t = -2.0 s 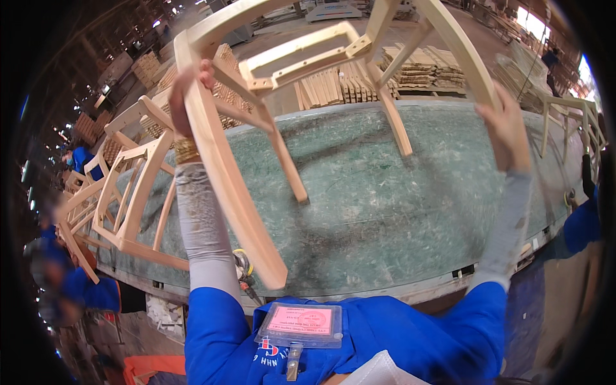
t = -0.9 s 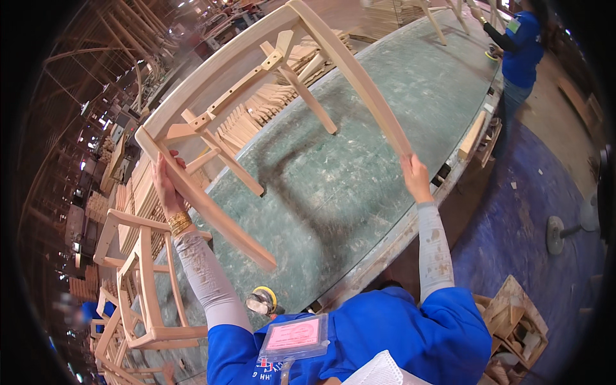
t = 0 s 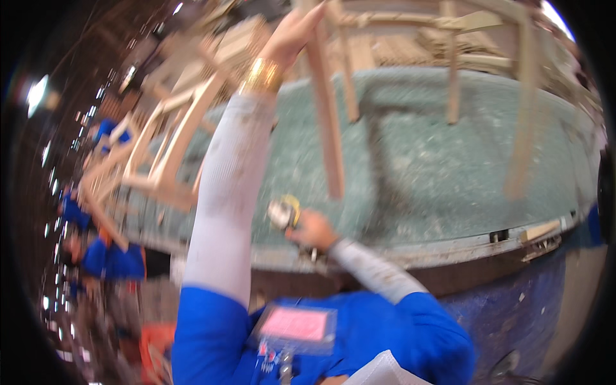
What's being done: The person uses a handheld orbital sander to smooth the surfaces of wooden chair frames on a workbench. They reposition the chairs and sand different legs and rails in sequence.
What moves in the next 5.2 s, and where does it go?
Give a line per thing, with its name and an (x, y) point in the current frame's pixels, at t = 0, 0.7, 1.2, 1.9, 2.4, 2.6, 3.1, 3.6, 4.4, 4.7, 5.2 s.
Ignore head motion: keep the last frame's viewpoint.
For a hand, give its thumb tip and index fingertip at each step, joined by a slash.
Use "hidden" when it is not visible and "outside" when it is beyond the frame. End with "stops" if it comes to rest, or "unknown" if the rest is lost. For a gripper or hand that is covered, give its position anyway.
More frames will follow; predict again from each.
light wooden chair frame: (414, 48) (438, 38) (450, 54) (450, 53) (446, 53) (447, 53) (440, 28) (437, 25) (436, 23) (440, 23) (432, 20)
orbital sander with yellow pad: (285, 215) (407, 241) (561, 99) (569, 119) (568, 96) (565, 103) (564, 99) (547, 60) (542, 45) (550, 51) (525, 228)
left hand: (322, 11)/(325, 24) (343, 10)/(338, 15) (329, 41)/(326, 42) (325, 52)/(322, 50) (319, 49)/(318, 50) (321, 49)/(318, 49) (328, 4)/(323, 8) (334, 3)/(330, 10) (338, 3)/(331, 8) outside/(337, 5) outside/(329, 5)
right hand: (290, 238)/(294, 215) (407, 251)/(420, 222) (556, 111)/(578, 91) (558, 133)/(578, 111) (564, 112)/(582, 93) (562, 110)/(579, 93) (561, 110)/(576, 85) unknown

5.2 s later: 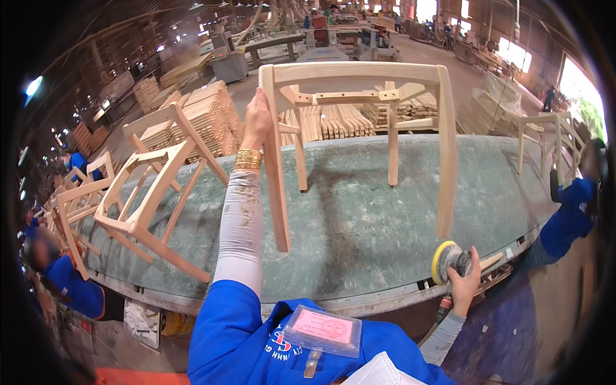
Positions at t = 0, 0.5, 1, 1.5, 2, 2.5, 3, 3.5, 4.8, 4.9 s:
light wooden chair frame: (354, 106) (353, 118) (342, 112) (342, 108) (344, 105) (344, 108) (346, 111) (349, 109) (370, 132) (361, 136)
orbital sander with yellow pad: (450, 263) (387, 276) (356, 270) (357, 274) (451, 226) (455, 222) (457, 230) (459, 223) (284, 277) (284, 277)
left hand: (258, 89)/(273, 98) (281, 91)/(275, 97) (271, 83)/(266, 89) (269, 81)/(262, 85) (268, 84)/(262, 89) (265, 86)/(258, 90) (266, 87)/(258, 92) (270, 86)/(264, 94) (347, 172)/(322, 134) (342, 205)/(315, 169)
right hand: (453, 271)/(473, 247) (388, 284)/(400, 261) (352, 272)/(354, 255) (358, 279)/(363, 259) (449, 242)/(467, 221) (460, 235)/(474, 214) (463, 238)/(475, 215) (460, 239)/(475, 218) (394, 265)/(413, 251) (453, 247)/(475, 241)

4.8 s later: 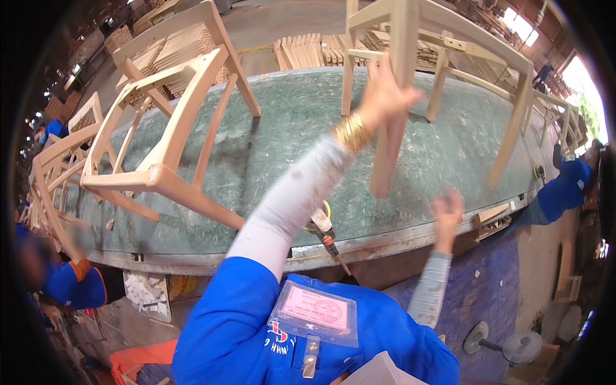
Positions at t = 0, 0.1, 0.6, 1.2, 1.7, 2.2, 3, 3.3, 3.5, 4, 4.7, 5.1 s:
light wooden chair frame: (433, 63) (435, 65) (444, 107) (472, 90) (481, 91) stops
orbital sander with yellow pad: (319, 218) (319, 218) (319, 218) (319, 218) (319, 218) (332, 198) (388, 176) (388, 176) (388, 176) (388, 176) hidden hidden
light wooden chair frame: (164, 120) (164, 120) (164, 120) (164, 120) (164, 120) (172, 109) (190, 105) (193, 103) (200, 104) (209, 70) (213, 54) (207, 56)
left hand: (425, 98)/(391, 53) (416, 132)/(385, 89) (410, 205)/(405, 172) (455, 172)/(453, 142) (250, 229)/(225, 225) (234, 193)/(227, 193) (218, 246)/(205, 241) (212, 243)/(202, 239) (202, 239)/(192, 236) (120, 194)/(116, 193) (124, 141)/(123, 143) (122, 133)/(122, 133)
right hand: (439, 199)/(455, 187) (491, 188)/(508, 187) (500, 174)/(508, 173) (489, 173)/(491, 167) (359, 202)/(358, 190) (336, 207)/(335, 181) (268, 46)/(260, 51) (263, 51)/(249, 62) (276, 63)/(269, 80) (296, 11)/(297, 28) (322, 46)/(321, 43) (341, 96)/(336, 91)

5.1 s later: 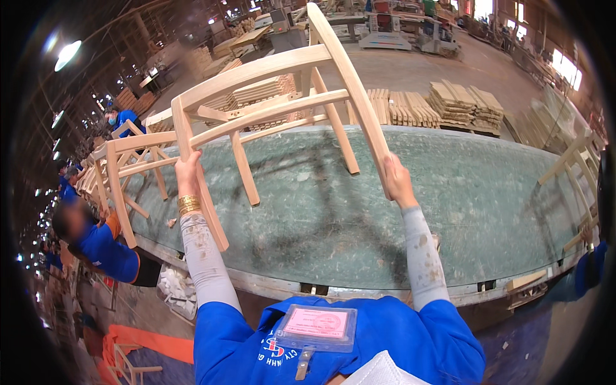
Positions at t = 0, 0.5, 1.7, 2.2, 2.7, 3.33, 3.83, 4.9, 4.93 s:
orbital sander with yellow pad: hidden (427, 242) (426, 220) (412, 245) (410, 247) (397, 251) (390, 250) (396, 251) (395, 253)
left hand: (198, 149)/(198, 149) (200, 137)/(199, 138) (202, 137)/(199, 138) (205, 141)/(201, 139) (209, 141)/(204, 143) (177, 145)/(204, 140) (181, 144)/(202, 139) (217, 193)/(208, 159) (214, 190)/(210, 159)
right hand: (387, 158)/(385, 152) (418, 249)/(433, 230) (431, 229)/(447, 201) (417, 250)/(430, 225) (416, 249)/(427, 224) (404, 250)/(412, 226) (398, 252)/(403, 228) (403, 254)/(408, 232) (402, 255)/(408, 232)

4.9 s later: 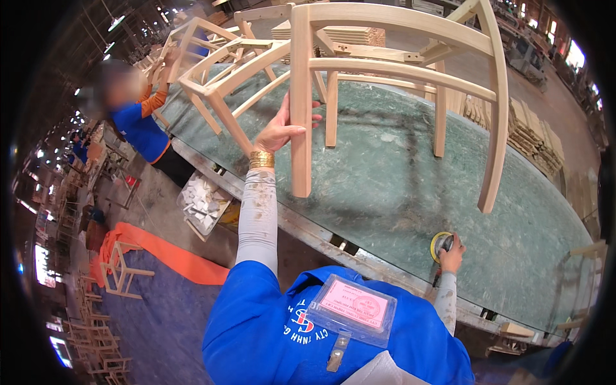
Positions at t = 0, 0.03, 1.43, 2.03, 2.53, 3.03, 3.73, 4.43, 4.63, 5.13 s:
orbital sander with yellow pad: (443, 246) (443, 248) (316, 168) (316, 170) (318, 160) (326, 147) (322, 141) (358, 260) (364, 267) (377, 226)
light wooden chair frame: (393, 67) (392, 66) (361, 66) (363, 64) (366, 66) (370, 63) (369, 61) (372, 52) (378, 59) (415, 74)
left hand: (307, 125)/(302, 87) (304, 121)/(304, 88) (323, 71)/(333, 70) (326, 68)/(335, 68) (328, 70)/(337, 69) (331, 65)/(341, 66) (334, 64)/(345, 64) (338, 62)/(349, 63) (336, 66)/(345, 66) (327, 71)/(335, 69)
right hand: (443, 251)/(456, 232) (442, 252)/(456, 233) (310, 186)/(313, 155) (310, 187)/(313, 156) (311, 183)/(317, 151) (321, 174)/(325, 138) (319, 166)/(321, 131) (351, 266)/(382, 244) (358, 274)/(389, 258) (379, 232)/(389, 209)

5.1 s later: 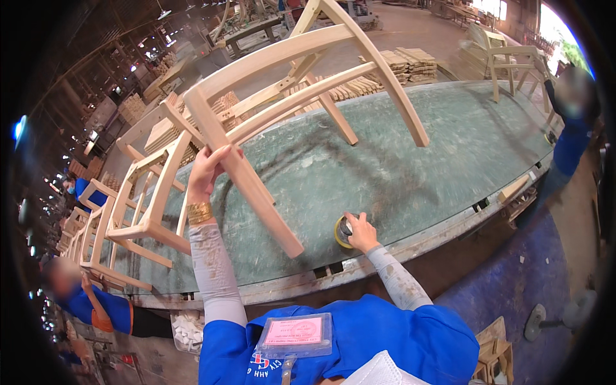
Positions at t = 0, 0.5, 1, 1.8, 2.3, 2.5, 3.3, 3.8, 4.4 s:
orbital sander with yellow pad: (347, 231) (361, 217) (373, 216) (373, 216) (373, 216) (373, 216) (373, 216) (376, 213) (369, 210)
light wooden chair frame: (289, 101) (295, 100) (289, 103) (326, 120) (325, 113) (317, 107) (318, 79) (314, 77) (311, 73)
left hand: (227, 147)/(229, 142) (220, 152)/(225, 149) (218, 152)/(227, 156) (263, 152)/(262, 150) (257, 178)/(245, 171) (256, 172)/(239, 162) (246, 119)/(234, 119) (243, 101)/(231, 101) (241, 96)/(229, 95)
right hand: (353, 234)/(345, 212) (357, 221)/(355, 202) (275, 239)/(281, 196) (351, 262)/(365, 251) (413, 210)/(418, 202) (407, 194)/(410, 184) (395, 154)/(408, 132) (370, 225)/(375, 199) (371, 210)/(371, 188)

